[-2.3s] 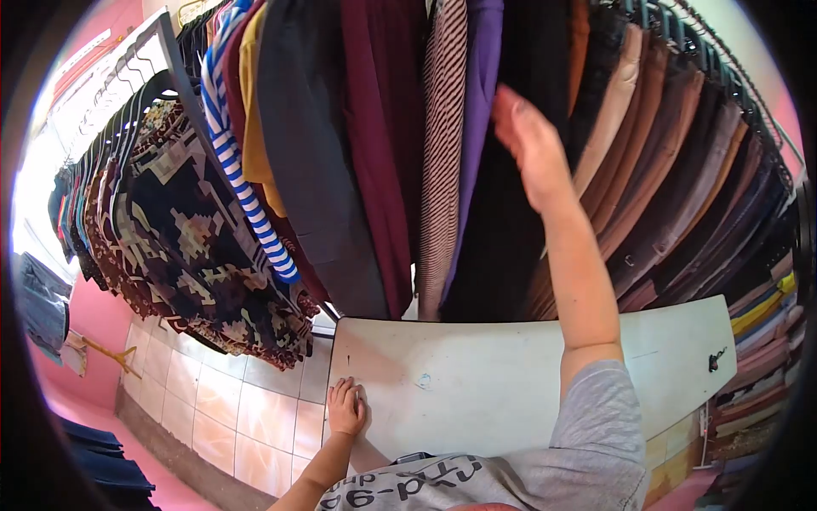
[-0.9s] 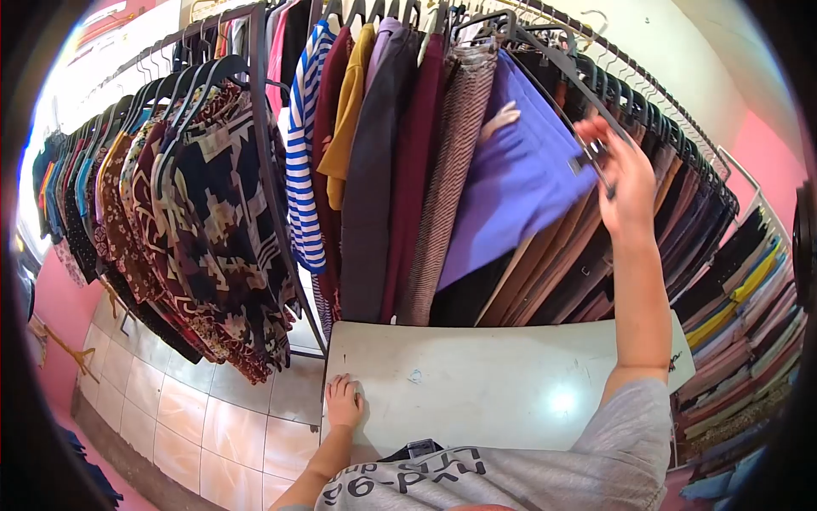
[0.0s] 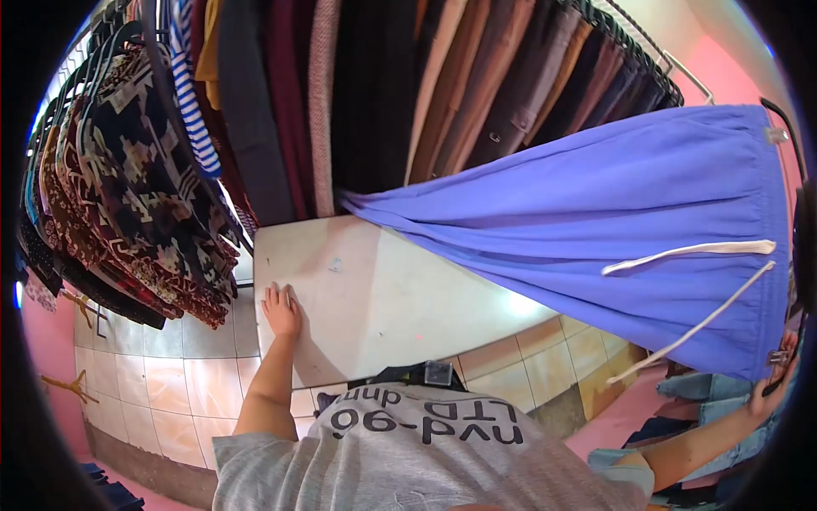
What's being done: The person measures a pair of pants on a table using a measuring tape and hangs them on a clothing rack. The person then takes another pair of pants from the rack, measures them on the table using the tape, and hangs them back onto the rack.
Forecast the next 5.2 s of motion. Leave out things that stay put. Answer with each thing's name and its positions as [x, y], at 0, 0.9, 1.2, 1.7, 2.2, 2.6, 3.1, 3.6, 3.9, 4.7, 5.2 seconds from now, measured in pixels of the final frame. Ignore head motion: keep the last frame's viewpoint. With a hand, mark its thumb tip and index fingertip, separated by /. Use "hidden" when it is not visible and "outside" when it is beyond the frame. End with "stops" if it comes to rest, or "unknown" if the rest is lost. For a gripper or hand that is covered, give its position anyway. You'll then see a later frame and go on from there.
blue-purple drawstring pants on clip hanger: [625, 224] [647, 379] [634, 368] [572, 274] [511, 284] stops
black retractable measuring tape with strap: [622, 246] [622, 246] [622, 246] [622, 246] [622, 246] [622, 246] [622, 246] [616, 250] [638, 231] [519, 236] [512, 236]
left hand: [293, 302]/[288, 288] [584, 347]/[578, 311] [588, 331]/[592, 321] [543, 244]/[541, 233] [513, 270]/[507, 251] [508, 273]/[505, 254] [505, 299]/[498, 279] [510, 267]/[506, 249] [499, 256]/[490, 234] [498, 242]/[497, 244] [476, 239]/[474, 239]

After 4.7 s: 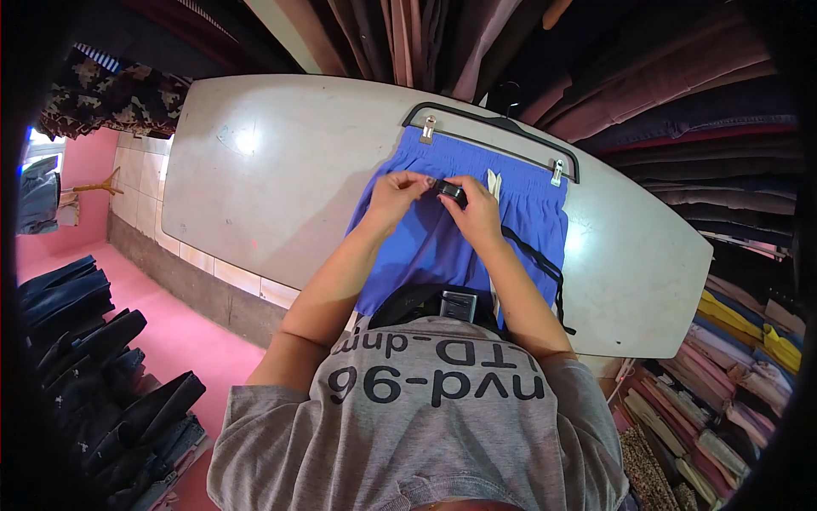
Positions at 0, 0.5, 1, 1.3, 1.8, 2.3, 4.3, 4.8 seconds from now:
black retractable measuring tape with strap: [451, 192] [449, 182] [450, 180] [450, 180] [472, 189] [517, 201] [580, 212] [580, 211]
left hand: [425, 178]/[427, 179] [396, 155]/[391, 153] [401, 166]/[395, 155] [406, 180]/[396, 156] stops
right hand: [443, 197]/[452, 182] [444, 187]/[454, 175] [444, 186]/[455, 175] [445, 186]/[455, 174] [467, 194]/[475, 181] [511, 207]/[518, 193] [572, 219]/[574, 204] [572, 219]/[574, 203]

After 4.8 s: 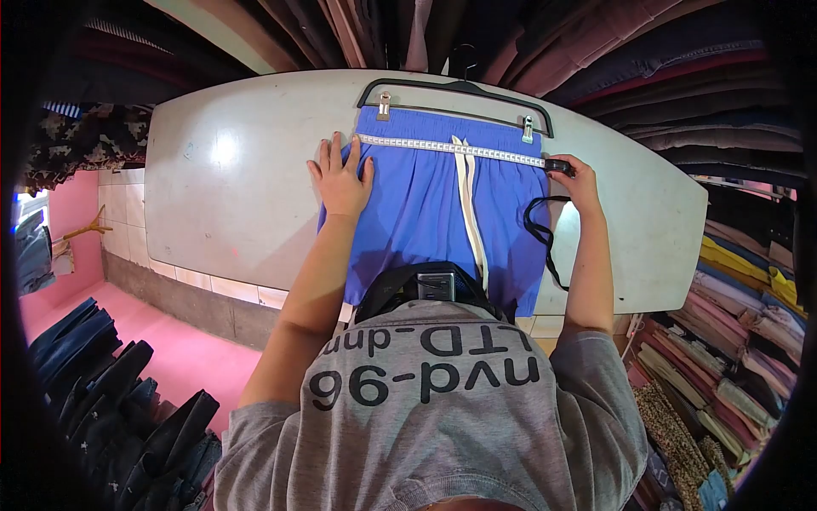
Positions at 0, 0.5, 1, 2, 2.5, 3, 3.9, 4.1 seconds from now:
blue-purple drawstring pants on clip hanger: [437, 211] [437, 211] [437, 211] [437, 211] [465, 238] [653, 417] [414, 177] [392, 164]
black retractable measuring tape with strap: [557, 165] [557, 165] [557, 166] [572, 187] [624, 328] [630, 333] [564, 210] [580, 230]
left hand: [367, 160]/[356, 139] [366, 161]/[355, 139] [367, 160]/[356, 140] [373, 130]/[374, 116] [418, 115]/[403, 110] unknown

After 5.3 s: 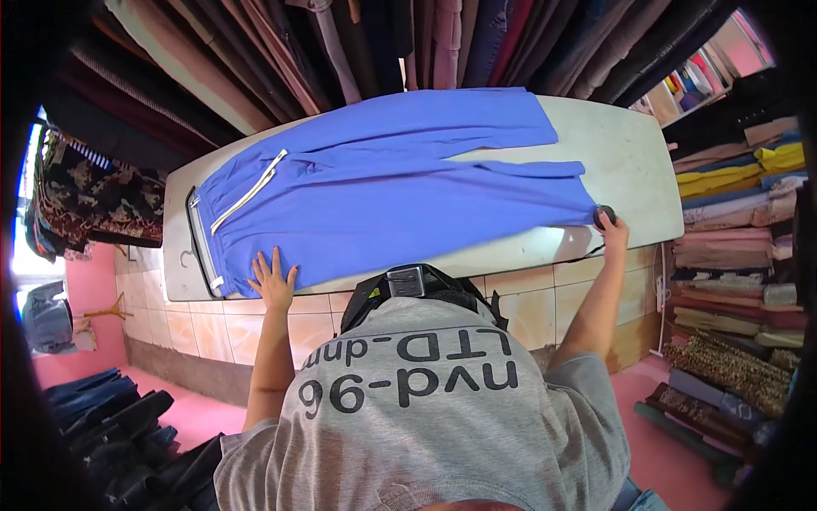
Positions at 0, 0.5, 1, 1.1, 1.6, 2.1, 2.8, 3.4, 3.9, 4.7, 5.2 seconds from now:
blue-purple drawstring pants on clip hanger: [383, 194] [381, 198] [389, 196] [384, 199] [385, 194] [392, 195] [367, 198] [352, 205] [321, 209] stops
black retractable measuring tape with strap: [605, 216] [579, 188] [602, 173] [623, 182] [601, 200] [597, 226] [481, 236] [483, 234] [463, 235] [359, 214] [359, 213]
left hand: [295, 268]/[275, 248] [305, 280]/[283, 259] [308, 289]/[288, 266] [308, 292]/[288, 269] [315, 302]/[305, 283] [301, 298]/[298, 294] [343, 178]/[349, 168] [335, 145]/[347, 129] [357, 205]/[361, 175] [343, 174]/[340, 173] [342, 189]/[346, 176]
right hand: [600, 210]/[599, 211] [573, 186]/[577, 187] [598, 167]/[596, 166] [620, 175]/[617, 174] [595, 195]/[597, 198] [595, 219]/[594, 221] [476, 228]/[475, 230] [476, 226]/[482, 230] [458, 230]/[463, 234] [353, 215]/[366, 215] [354, 215]/[367, 213]

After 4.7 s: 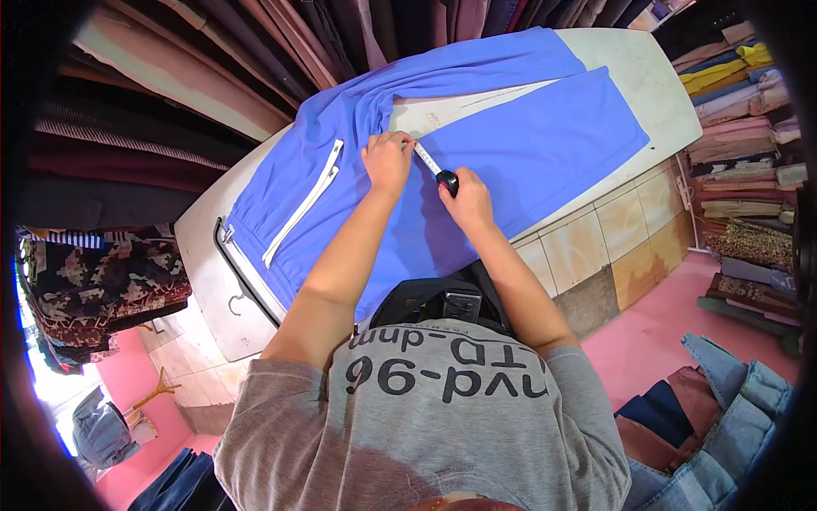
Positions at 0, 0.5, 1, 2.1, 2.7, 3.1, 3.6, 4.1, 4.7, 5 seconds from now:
black retractable measuring tape with strap: [447, 181] [445, 181] [462, 206] [492, 267] [493, 270] [493, 269] [493, 267] [525, 255] [649, 205] [666, 194]
left hand: [412, 144]/[407, 143] [412, 161]/[414, 146] [408, 164]/[413, 148] unknown
right hand: [443, 185]/[457, 180] [440, 184]/[454, 178] [457, 208]/[471, 202] [484, 269]/[496, 260] [484, 271]/[497, 262] [485, 270]/[497, 261] [485, 270]/[498, 261] [517, 257]/[528, 251] [645, 204]/[650, 204] [664, 191]/[664, 192]

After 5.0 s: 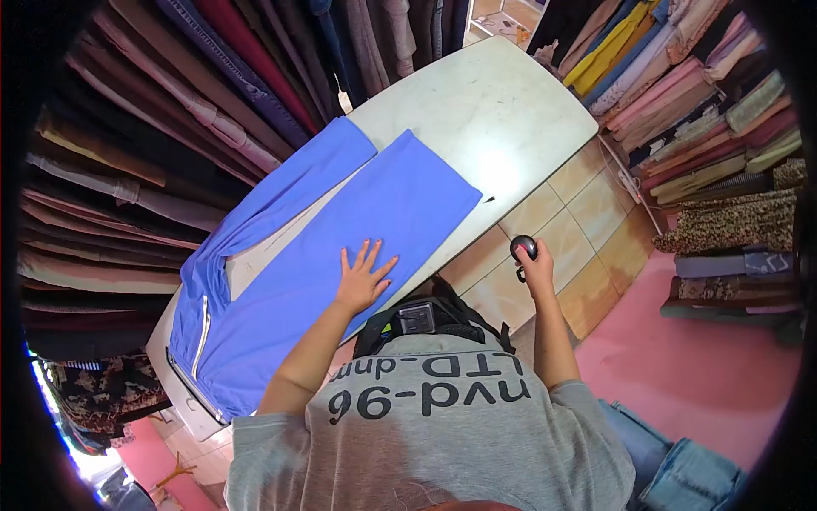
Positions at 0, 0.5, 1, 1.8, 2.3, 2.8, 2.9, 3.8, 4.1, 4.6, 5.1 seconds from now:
black retractable measuring tape with strap: [523, 248] [485, 203] [448, 173] [446, 170] [445, 170] [475, 194] [476, 195] [490, 213] stops
right hand: [517, 247]/[523, 245] [478, 206]/[482, 198] [439, 176]/[447, 171] [440, 172]/[449, 166] [441, 171]/[450, 165] [470, 195]/[479, 189] [472, 197]/[481, 191] [485, 217]/[492, 208] stops

